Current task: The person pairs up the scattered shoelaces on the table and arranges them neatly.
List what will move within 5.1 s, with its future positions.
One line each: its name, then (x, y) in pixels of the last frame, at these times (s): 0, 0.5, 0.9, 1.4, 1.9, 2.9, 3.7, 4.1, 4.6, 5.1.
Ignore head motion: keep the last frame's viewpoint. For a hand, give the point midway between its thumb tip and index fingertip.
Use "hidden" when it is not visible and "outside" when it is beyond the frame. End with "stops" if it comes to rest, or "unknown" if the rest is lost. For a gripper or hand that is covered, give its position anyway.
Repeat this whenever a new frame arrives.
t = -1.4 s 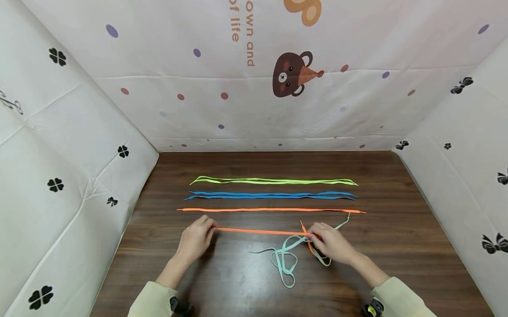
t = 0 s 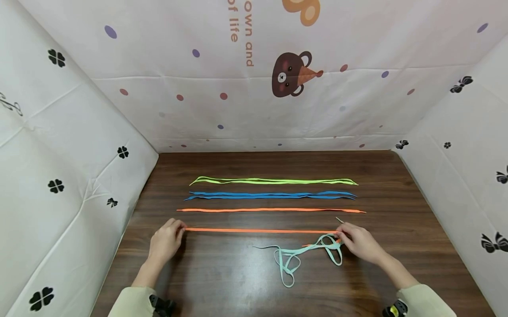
orange shoelace: (274, 231) (266, 229) (262, 229) (265, 227) (269, 220) (267, 216) (270, 215) stops
left hand: (184, 231) (174, 230) (167, 229) (170, 227) (174, 221) (173, 217) (176, 214) (177, 215) (176, 214) (184, 211)
right hand: (340, 237) (347, 236) (354, 233) (361, 228) (364, 222) (363, 218) stops

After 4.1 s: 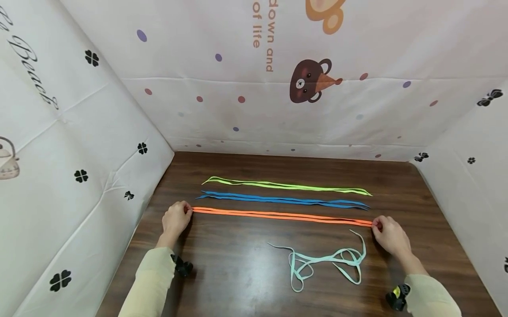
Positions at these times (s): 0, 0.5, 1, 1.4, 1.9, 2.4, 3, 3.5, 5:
mint green shoelace: (297, 270) (297, 270) (297, 270) (297, 270) (297, 270) (297, 270) (297, 270) (297, 270) (286, 256)
left hand: (189, 212) (189, 211) (197, 209) (217, 213) (251, 227) (276, 244) (281, 249) (280, 248) (234, 227)
right hand: (379, 229) (378, 228) (377, 225) (370, 224) (352, 227) (330, 235) (314, 242) (307, 246) (300, 245)

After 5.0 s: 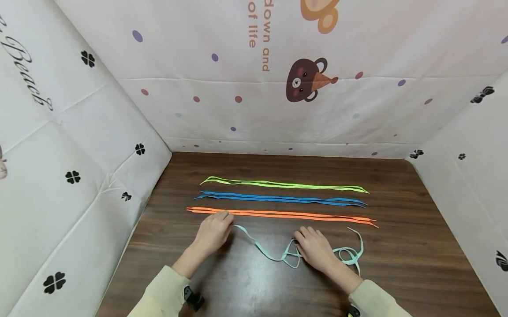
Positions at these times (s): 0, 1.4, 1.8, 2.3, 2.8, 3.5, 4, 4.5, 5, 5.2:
mint green shoelace: (285, 254) (278, 240) (278, 240) (272, 240) stops
left hand: (232, 226) (210, 227) (208, 226) (206, 224) (203, 224) (199, 225) (194, 227) (189, 228) (184, 228) (183, 228)
right hand: (298, 244) (305, 243) (293, 242) (275, 243) (274, 243) (277, 243) (284, 248) (297, 249) (313, 250) (317, 251)

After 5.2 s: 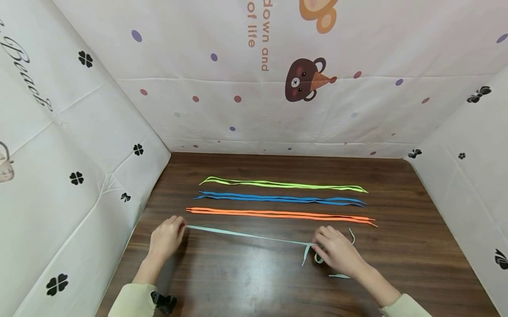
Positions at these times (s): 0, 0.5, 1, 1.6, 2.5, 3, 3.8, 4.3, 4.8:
mint green shoelace: (268, 239) (268, 237) (266, 237) (261, 238) (260, 237) (268, 233) (279, 230) stops
left hand: (182, 228) (181, 228) (174, 228) (164, 230) (158, 229) (168, 228) (185, 225) (191, 225) (192, 225)
right hand: (317, 250) (324, 249) (335, 250) (345, 253) (363, 253) (371, 243) (378, 236) stops

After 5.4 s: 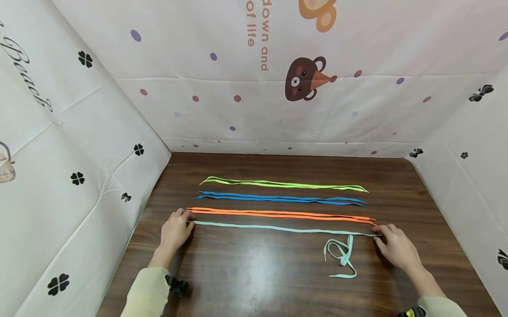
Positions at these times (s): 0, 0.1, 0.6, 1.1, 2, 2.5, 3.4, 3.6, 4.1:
left hand: (193, 223) (195, 222) (220, 219) (261, 227) (314, 246) (324, 249) (324, 250) (320, 250) (310, 248)
right hand: (380, 237) (379, 237) (370, 244) (362, 257) (360, 276) (367, 270) (376, 263) (377, 263) (381, 257)

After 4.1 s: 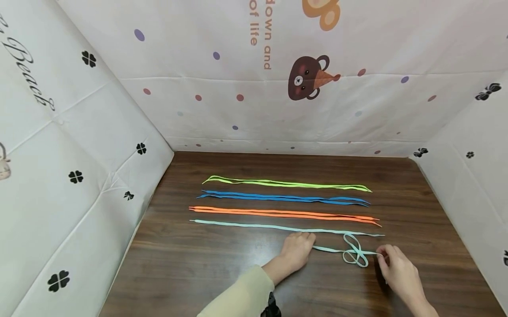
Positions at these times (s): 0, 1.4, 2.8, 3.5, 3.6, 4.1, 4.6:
mint green shoelace: (355, 252) (315, 240) (279, 234) stops
left hand: (312, 248) (234, 235) (187, 229) stops
right hand: (384, 258) (384, 249) (372, 242) stops

